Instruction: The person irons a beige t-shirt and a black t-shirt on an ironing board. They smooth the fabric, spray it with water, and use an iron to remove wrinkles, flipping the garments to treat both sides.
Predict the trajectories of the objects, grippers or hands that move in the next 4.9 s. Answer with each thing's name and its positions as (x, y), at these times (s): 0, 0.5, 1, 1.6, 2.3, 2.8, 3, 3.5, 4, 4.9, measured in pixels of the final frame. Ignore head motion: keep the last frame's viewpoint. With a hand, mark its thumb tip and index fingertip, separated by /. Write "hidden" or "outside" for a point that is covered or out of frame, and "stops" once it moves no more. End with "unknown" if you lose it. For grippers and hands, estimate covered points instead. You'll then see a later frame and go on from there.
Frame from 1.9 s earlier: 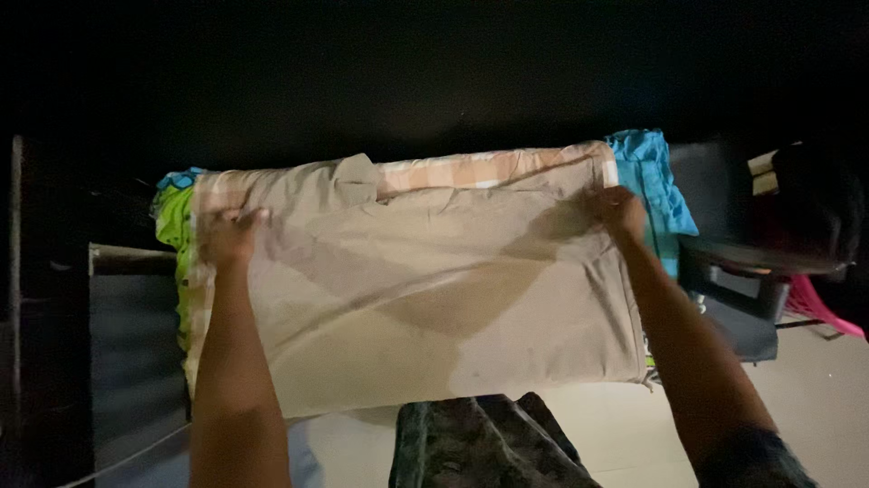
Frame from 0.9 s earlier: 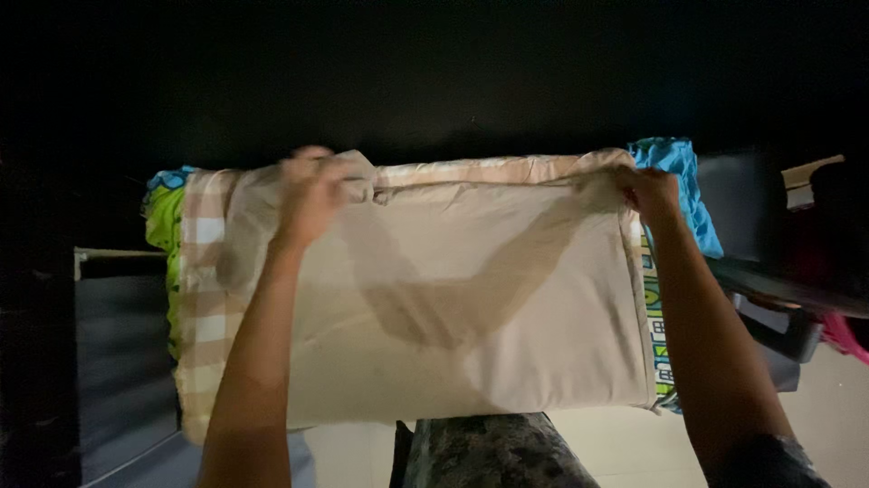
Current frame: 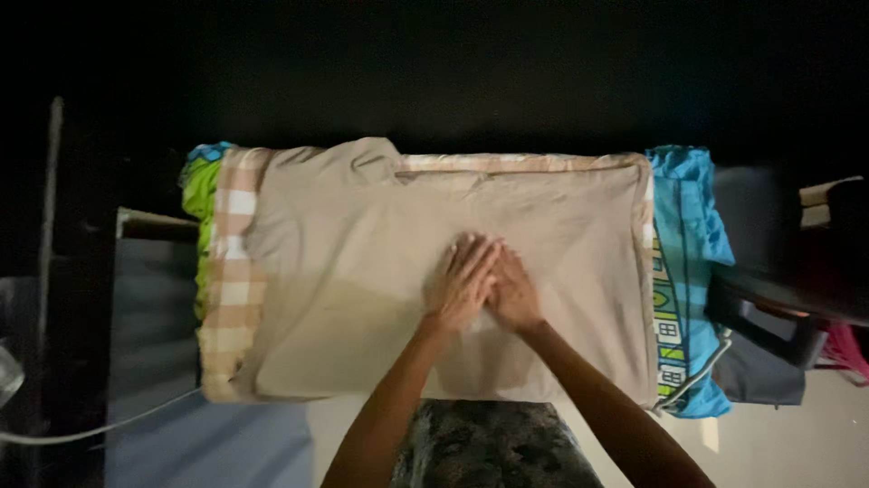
beige t-shirt: (451, 282) (451, 282) (489, 298) (468, 294) stops
clothes iron: (785, 309) (785, 309) (785, 309) (785, 309) (586, 311) (531, 258) (546, 275) (570, 247) (617, 294) (632, 241)
left hand: (480, 270)/(481, 250) (289, 236)/(263, 220) (294, 246)/(272, 234) (354, 307)/(332, 283) (458, 290)/(428, 255) (468, 292)/(439, 256) (468, 290)/(437, 255) (466, 289)/(436, 254) stops
right hand: (490, 276)/(497, 243) (546, 291)/(571, 261) (552, 311)/(577, 283) (730, 357)/(771, 371) (575, 285)/(593, 293) (519, 229)/(545, 229) (537, 241)/(558, 244) (562, 218)/(587, 221) (607, 263)/(632, 270) (632, 212)/(648, 220)

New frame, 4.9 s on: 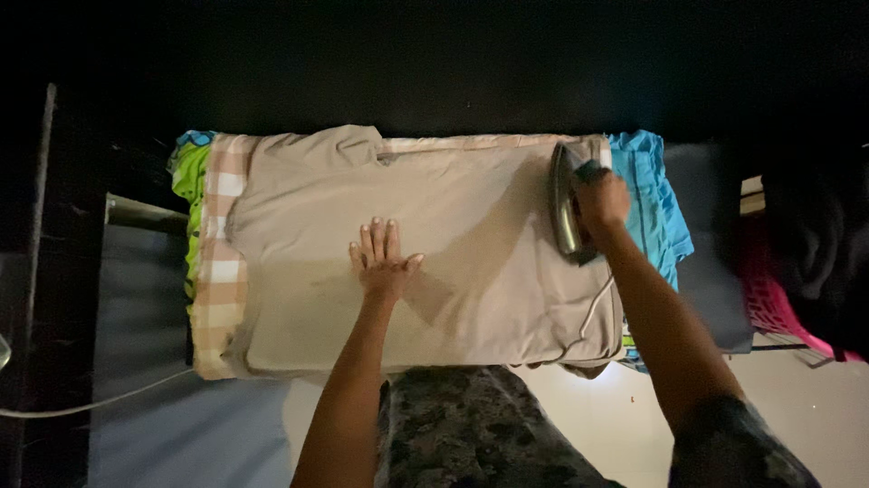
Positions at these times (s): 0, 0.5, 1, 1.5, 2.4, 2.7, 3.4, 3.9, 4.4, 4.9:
beige t-shirt: (418, 255) (418, 255) (418, 255) (418, 255) (418, 255) (418, 255) (404, 237) (392, 241) (345, 242) (345, 242)
clothes iron: (574, 203) (594, 239) (446, 251) (402, 261) (339, 186) (322, 220) (298, 251) (376, 228) (425, 222) (438, 263)
left hand: (419, 256)/(390, 221) (420, 257)/(389, 223) (362, 264)/(329, 237) (328, 253)/(294, 230) (294, 243)/(265, 215) (274, 224)/(245, 205) (256, 201)/(252, 202) (257, 206)/(249, 206) (331, 231)/(316, 206) (404, 250)/(373, 214)
right hand: (577, 180)/(593, 188) (589, 207)/(608, 215) (433, 241)/(455, 227) (392, 262)/(408, 238) (328, 172)/(364, 172) (315, 223)/(337, 204) (300, 273)/(312, 237) (373, 224)/(405, 215) (420, 201)/(439, 202) (428, 259)/(451, 247)

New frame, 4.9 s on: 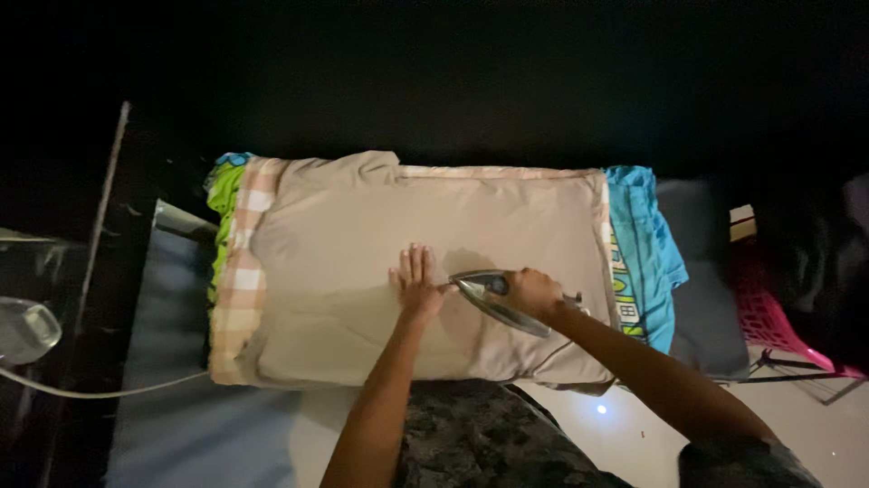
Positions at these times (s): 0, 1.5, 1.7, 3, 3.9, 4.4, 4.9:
beige t-shirt: (432, 275) (432, 275) (432, 275) (449, 263) (471, 264) (467, 289) (461, 279)
clothes iron: (505, 300) (623, 246) (652, 258) (770, 330) stops
left hand: (455, 285)/(425, 249) (426, 276)/(391, 251) (425, 277)/(389, 251) (319, 362)/(307, 364) (295, 353)/(294, 343) (298, 353)/(303, 325) (280, 358)/(282, 333)
right hand: (487, 295)/(508, 283) (598, 212)/(627, 220) (645, 216)/(659, 226) (647, 327)/(650, 330) (590, 360)/(590, 359) (584, 383)/(578, 386) (575, 353)/(548, 340)

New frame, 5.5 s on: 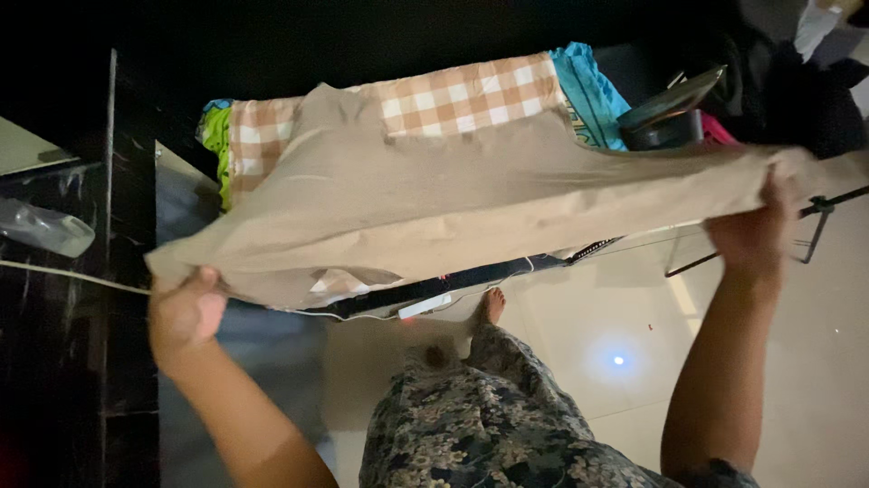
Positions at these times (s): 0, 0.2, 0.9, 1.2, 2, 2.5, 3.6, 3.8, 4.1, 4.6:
beige t-shirt: (448, 197) (435, 206) (413, 137) (413, 168) (421, 168) (413, 140) (430, 156) (435, 163) (429, 172) (429, 194)
left hand: (210, 270)/(198, 241) (153, 245)/(138, 224) (226, 64)/(200, 58) (274, 218)/(239, 215) (278, 241)/(277, 247) (224, 127)/(227, 121) (303, 256)/(293, 256) (312, 278)/(298, 271) (284, 208)/(275, 210) (261, 126)/(246, 128)
right hand: (778, 169)/(746, 153) (839, 112)/(794, 102) (578, 29)/(566, 28) (567, 166)/(577, 160) (576, 200)/(574, 197) (598, 86)/(604, 79) (591, 182)/(589, 175) (592, 195)/(596, 186) (565, 149)/(572, 143) (548, 70)/(555, 78)

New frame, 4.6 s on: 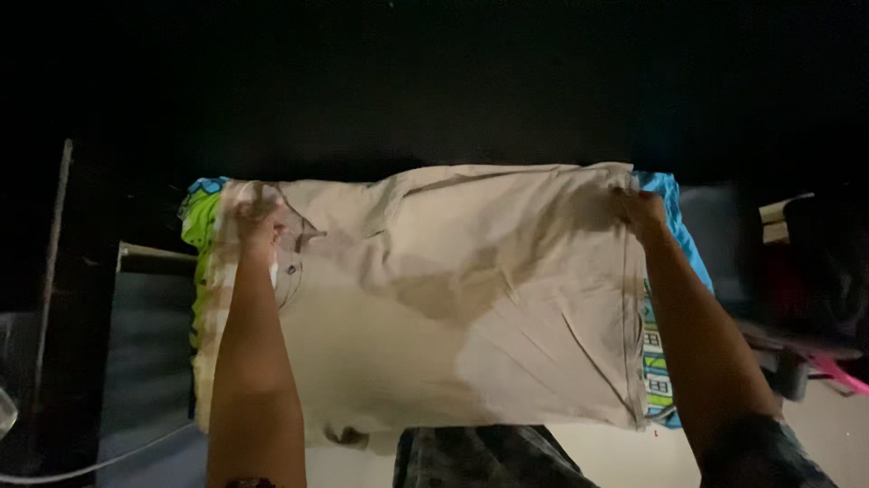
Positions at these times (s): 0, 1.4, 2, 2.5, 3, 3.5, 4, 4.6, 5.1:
beige t-shirt: (455, 296) (473, 320) (482, 348) (484, 345) (501, 360) (522, 360) (523, 350) (507, 336) (517, 413)
left hand: (282, 208)/(267, 205) (435, 388)/(421, 363) (416, 414)/(425, 396) (508, 429)/(517, 406) (652, 423)/(655, 414) (657, 428)/(660, 424) (667, 428)/(671, 423) (644, 425)/(644, 377) (554, 373)/(546, 346)
right hand: (612, 185)/(617, 191) (642, 342)/(654, 328) (659, 356)/(659, 355) (644, 326)/(651, 327) (623, 302)/(625, 300) (643, 259)/(639, 260) (650, 239)/(654, 234) (657, 203)/(666, 215) (595, 248)/(609, 233)

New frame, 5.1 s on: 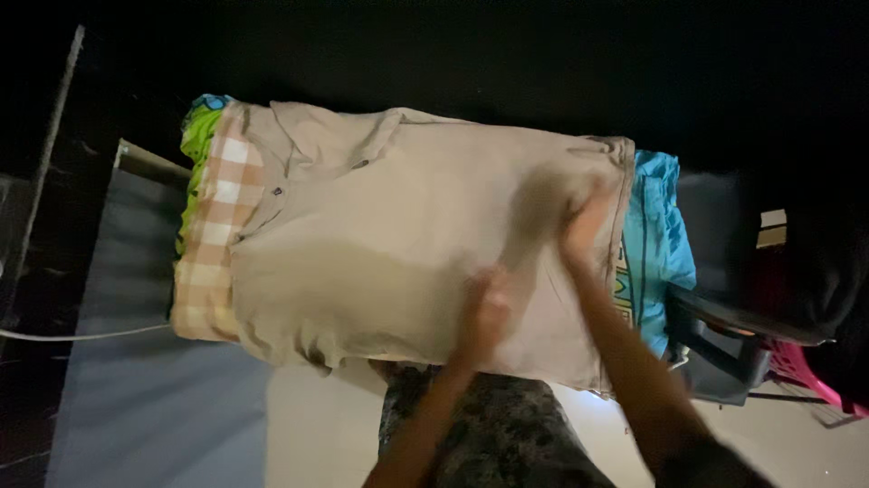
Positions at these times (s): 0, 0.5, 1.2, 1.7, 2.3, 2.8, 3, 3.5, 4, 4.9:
clothes iron: (736, 332) (736, 332) (736, 332) (736, 332) (736, 332) (736, 332) (736, 332) (736, 332) (702, 285) (456, 274)
clear spray bottle: outside outside outside outside (59, 260) (435, 340) (453, 359) (475, 363) (309, 363) (219, 196)
left hand: (503, 298)/(499, 271) (305, 267)/(287, 248) (303, 299)/(270, 293) (188, 277)/(129, 294) (99, 198)/outside (471, 286)/(461, 283) (487, 312)/(476, 302) (507, 321)/(496, 309) (315, 300)/(304, 289) (245, 165)/(219, 150)
right hand: (566, 192)/(583, 179) (561, 249)/(591, 228) (501, 304)/(516, 269) (433, 367)/(427, 330) (578, 312)/(609, 290) (555, 333)/(558, 322) (563, 340)/(559, 331) (581, 337)/(583, 329) (699, 263)/(709, 262) (469, 236)/(489, 243)

